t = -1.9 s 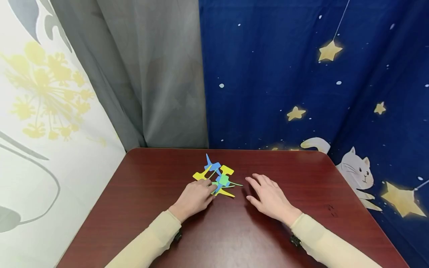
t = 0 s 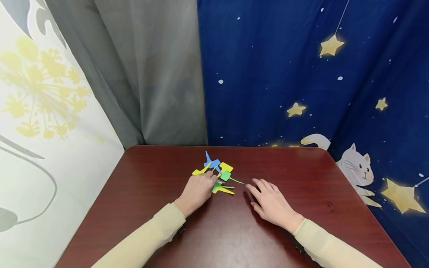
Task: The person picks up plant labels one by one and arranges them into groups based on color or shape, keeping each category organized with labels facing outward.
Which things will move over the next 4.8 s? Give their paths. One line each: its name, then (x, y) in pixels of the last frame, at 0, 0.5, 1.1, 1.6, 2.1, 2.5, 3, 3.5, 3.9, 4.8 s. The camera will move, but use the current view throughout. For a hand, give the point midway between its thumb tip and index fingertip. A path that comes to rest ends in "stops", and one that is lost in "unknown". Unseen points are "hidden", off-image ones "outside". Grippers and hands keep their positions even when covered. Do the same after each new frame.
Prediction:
blue plant label: (212, 183) (200, 183) (178, 185) (170, 187) (167, 189) (169, 189) (167, 189) stops
left hand: (209, 182) (189, 185) (164, 188) (156, 192) (159, 201) (161, 195) stops

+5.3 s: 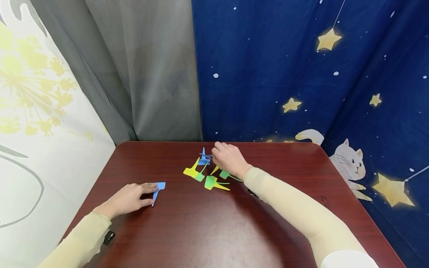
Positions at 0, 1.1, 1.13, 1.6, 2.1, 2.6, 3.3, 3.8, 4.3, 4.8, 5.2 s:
blue plant label: (207, 156) (191, 162) (190, 162) (178, 175) (170, 183) (170, 183) (171, 186) (170, 186) (170, 186) (171, 186) (174, 186)
left hand: (151, 195) (152, 194) (152, 194) (153, 194) (153, 194) (153, 194) (153, 194) (153, 192) (153, 192) (154, 191) (164, 195)
right hand: (211, 156) (194, 160) (193, 161) (181, 174) (172, 182) (171, 191) (167, 196) (167, 197) (167, 197) (170, 190) (186, 174)

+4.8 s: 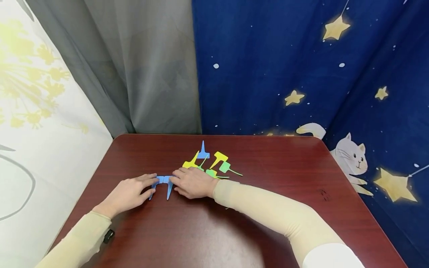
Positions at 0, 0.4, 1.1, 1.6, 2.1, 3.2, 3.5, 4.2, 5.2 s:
blue plant label: (203, 154) (203, 154) (203, 153) (207, 152) (208, 151) (203, 151) (198, 158) (191, 173) (186, 184)
left hand: (152, 186) (162, 190) (166, 193) stops
right hand: (169, 185) (184, 169) (200, 159) (204, 153) (207, 151) (200, 154) (196, 161) (188, 169) (183, 186)

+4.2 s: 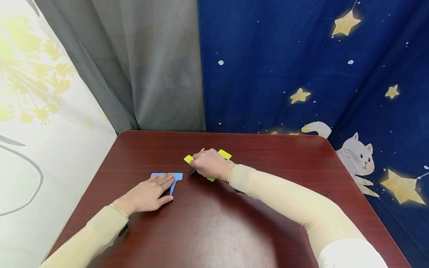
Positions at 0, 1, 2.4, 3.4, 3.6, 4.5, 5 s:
blue plant label: (194, 171) (189, 182) (189, 179) stops
green plant label: hidden hidden hidden (212, 176) (214, 174) (229, 160) (231, 154)
yellow plant label: (225, 154) (225, 154) (225, 154) (225, 154) (225, 154) (233, 146) (236, 145)
yellow plant label: (211, 179) hidden hidden (210, 179) (211, 177) (226, 163) (228, 160)
right hand: (191, 167) (186, 183) (187, 180) (207, 177) (209, 175) (227, 161) (230, 157)

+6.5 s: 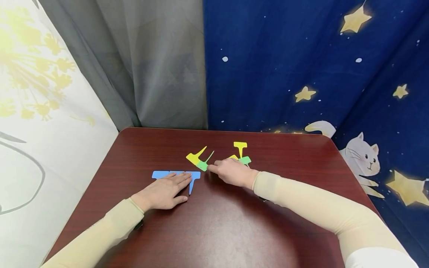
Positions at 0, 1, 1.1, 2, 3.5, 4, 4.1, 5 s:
green plant label: (202, 165) (202, 165) (202, 165) (202, 165) (203, 165) (200, 159) (201, 158) (209, 156)
right hand: (209, 172) (208, 176) (207, 177) (206, 178) (203, 159) (203, 158) (204, 157) (208, 150)

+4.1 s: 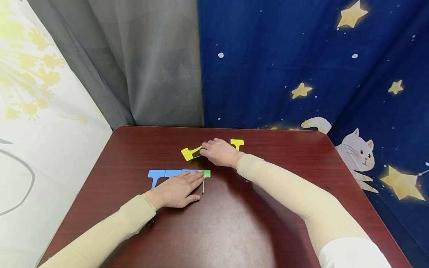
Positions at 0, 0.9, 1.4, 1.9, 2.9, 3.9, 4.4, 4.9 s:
green plant label: (197, 156) (206, 154) (211, 153) (214, 167) (214, 172) (215, 173) stops
right hand: (200, 155) (205, 149) (216, 155) (217, 171) (212, 186) (214, 180) (214, 179) (225, 170)

